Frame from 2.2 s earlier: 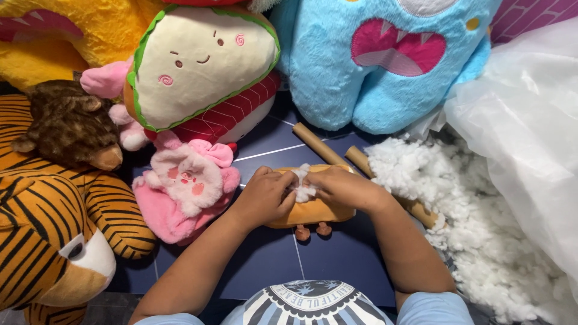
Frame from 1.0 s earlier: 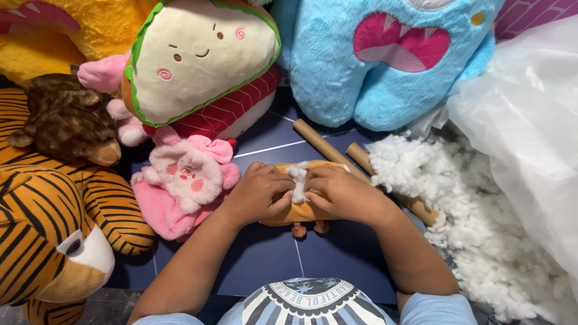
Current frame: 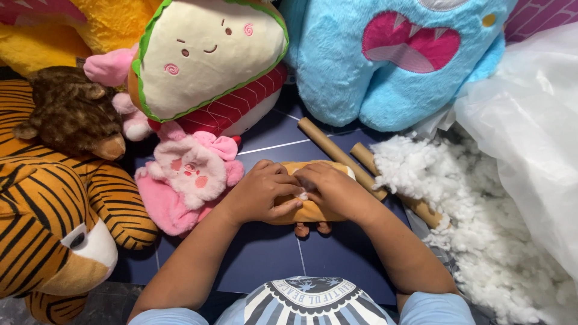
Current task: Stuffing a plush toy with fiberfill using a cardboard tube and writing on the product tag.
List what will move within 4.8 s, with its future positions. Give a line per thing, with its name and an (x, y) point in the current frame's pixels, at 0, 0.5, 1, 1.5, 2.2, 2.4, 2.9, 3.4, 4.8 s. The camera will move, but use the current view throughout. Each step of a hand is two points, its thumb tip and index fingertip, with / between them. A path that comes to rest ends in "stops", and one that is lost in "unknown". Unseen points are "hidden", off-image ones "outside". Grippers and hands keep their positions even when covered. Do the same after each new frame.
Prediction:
cardboard tube: (342, 158) (342, 158) (342, 158) (342, 158) (342, 158) (342, 158) (342, 158) (342, 158) (352, 166)
small wad of white fiberfill: (303, 193) (299, 189) (305, 191) (299, 190) (304, 183) (305, 181) (310, 174) hidden hidden
left hand: (303, 204)/(298, 196) (294, 190)/(293, 178) (282, 187)/(281, 182) (272, 198)/(274, 188) (273, 166)/(278, 163) (274, 167)/(279, 164) (271, 164)/(274, 161) (274, 166)/(277, 163) (283, 175)/(287, 171)
right hand: (308, 197)/(295, 175) (305, 198)/(309, 199) (307, 201)/(297, 190) (307, 196)/(299, 197) (304, 184)/(309, 192) (304, 176)/(303, 172) (310, 183)/(306, 169) (294, 204)/(301, 187) (328, 160)/(336, 171)

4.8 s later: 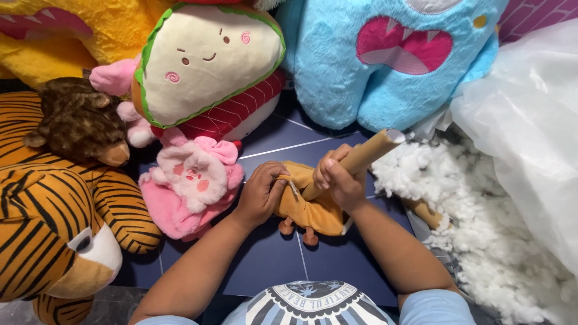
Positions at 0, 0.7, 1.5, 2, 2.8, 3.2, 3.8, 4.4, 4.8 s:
tan plush toy with small feet: (309, 201) (316, 210) (316, 215) (309, 209) (313, 211) (314, 213) (312, 211) (312, 205) (315, 213)
cardboard tube: (348, 166) (356, 173) (375, 186) (337, 180) (377, 192) (350, 176) (362, 194) (371, 196) (357, 186)
left hand: (283, 178)/(287, 174) (289, 185)/(288, 181) (292, 188)/(291, 185) (287, 188)/(285, 183) (287, 188)/(284, 183) (287, 188)/(283, 183) (292, 193)/(289, 187) stops
right hand: (326, 162)/(334, 172) (328, 171)/(339, 183) (359, 188)/(367, 182) (321, 168)/(329, 184) (365, 176)/(374, 199) (326, 171)/(338, 186) (338, 186)/(349, 200) (345, 189)/(358, 201) (331, 183)/(344, 195)

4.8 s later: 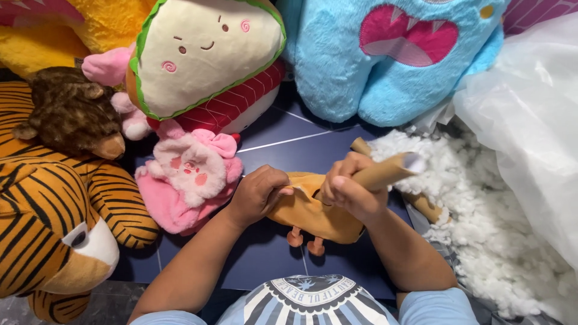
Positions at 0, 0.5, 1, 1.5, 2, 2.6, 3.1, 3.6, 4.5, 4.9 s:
cardboard tube: (361, 181) (362, 169) (354, 176) (359, 185) (358, 180) (379, 196) (377, 196) (375, 195) (350, 172) (335, 163)
right hand: (334, 179)/(346, 190) (337, 167)/(350, 175) (327, 173)/(340, 185) (328, 181)/(343, 194) (327, 181)/(343, 192) (351, 188)/(366, 198) (347, 190)/(362, 199) (344, 188)/(360, 199) (318, 178)/(334, 189) (309, 170)/(322, 175)

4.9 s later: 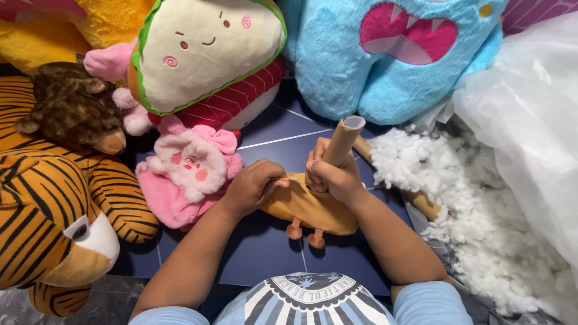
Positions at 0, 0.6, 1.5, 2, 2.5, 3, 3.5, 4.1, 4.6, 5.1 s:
cardboard tube: (332, 157) (343, 155) (317, 146) (325, 141) stops
handful of white fiberfill: (397, 156) (397, 156) (397, 156) (397, 156) (396, 156) (292, 163) (287, 159) (299, 146) (305, 195) (309, 167)
left hand: (288, 182)/(285, 177) (285, 180)/(282, 174) (287, 181)/(284, 177) (287, 182)/(284, 177) (289, 184)/(284, 177) (298, 186)/(283, 146) (280, 166)/(279, 156) (293, 188)/(273, 142) (290, 193)/(289, 189) (292, 188)/(287, 182)
right hand: (307, 165)/(320, 171) (312, 164)/(325, 171) (322, 161)/(308, 145) (359, 147)/(330, 135) (391, 149)/(393, 139) (297, 179)/(288, 165) (396, 139)/(399, 119) (307, 164)/(303, 155) (312, 207)/(293, 202) (314, 188)/(310, 158)

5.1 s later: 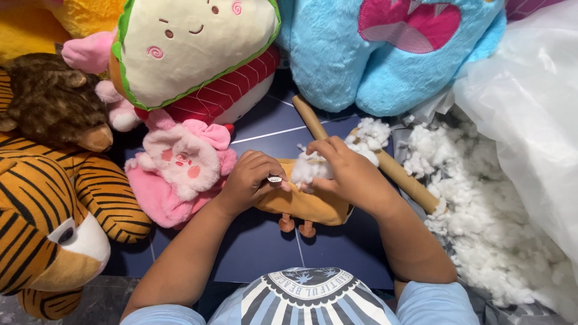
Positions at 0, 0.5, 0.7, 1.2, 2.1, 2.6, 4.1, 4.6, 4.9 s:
tan plush toy with small feet: (303, 196) (303, 196) (304, 196) (303, 196) (308, 193) (312, 192) (306, 191) (314, 205) (313, 207)
cardboard tube: (321, 135) (321, 135) (321, 135) (321, 135) (340, 132) (399, 132) (374, 170) (391, 190) (349, 170)
handful of white fiberfill: (311, 170) (300, 193) hidden hidden hidden hidden hidden hidden hidden
left hand: (290, 185)/(285, 179) (294, 190)/(286, 182) (291, 188)/(286, 181) (291, 188)/(287, 182) (276, 181)/(280, 173) (280, 173)/(282, 170) (281, 168)/(285, 167) (286, 177)/(295, 176) (289, 177)/(292, 176)
right hand: (313, 184)/(309, 153) (310, 200)/(289, 195) (291, 193)/(298, 200) (278, 225)/(303, 217) (323, 145)/(330, 110) (388, 116)/(393, 112) (378, 149)/(390, 153) (390, 175)/(402, 179) (334, 156)/(342, 164)

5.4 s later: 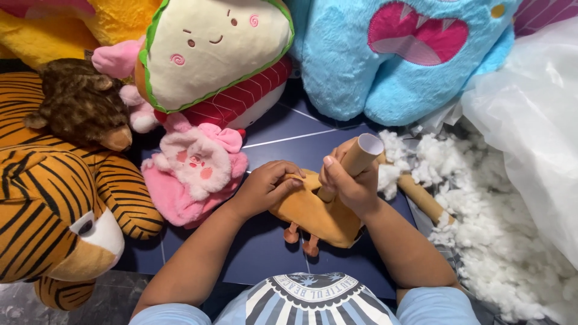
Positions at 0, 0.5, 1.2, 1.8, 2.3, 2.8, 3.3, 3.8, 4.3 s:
cardboard tube: (347, 170) (406, 192) (355, 172) (396, 176) (393, 182) (365, 184) (343, 177) (346, 174) (369, 174)
right hand: (327, 155)/(335, 163) (419, 177)/(436, 174) (338, 162)/(348, 169) (396, 158)/(408, 165) (380, 165)/(391, 178) (360, 173)/(372, 178) (319, 170)/(330, 176) (321, 169)/(330, 177) (354, 167)/(366, 172)

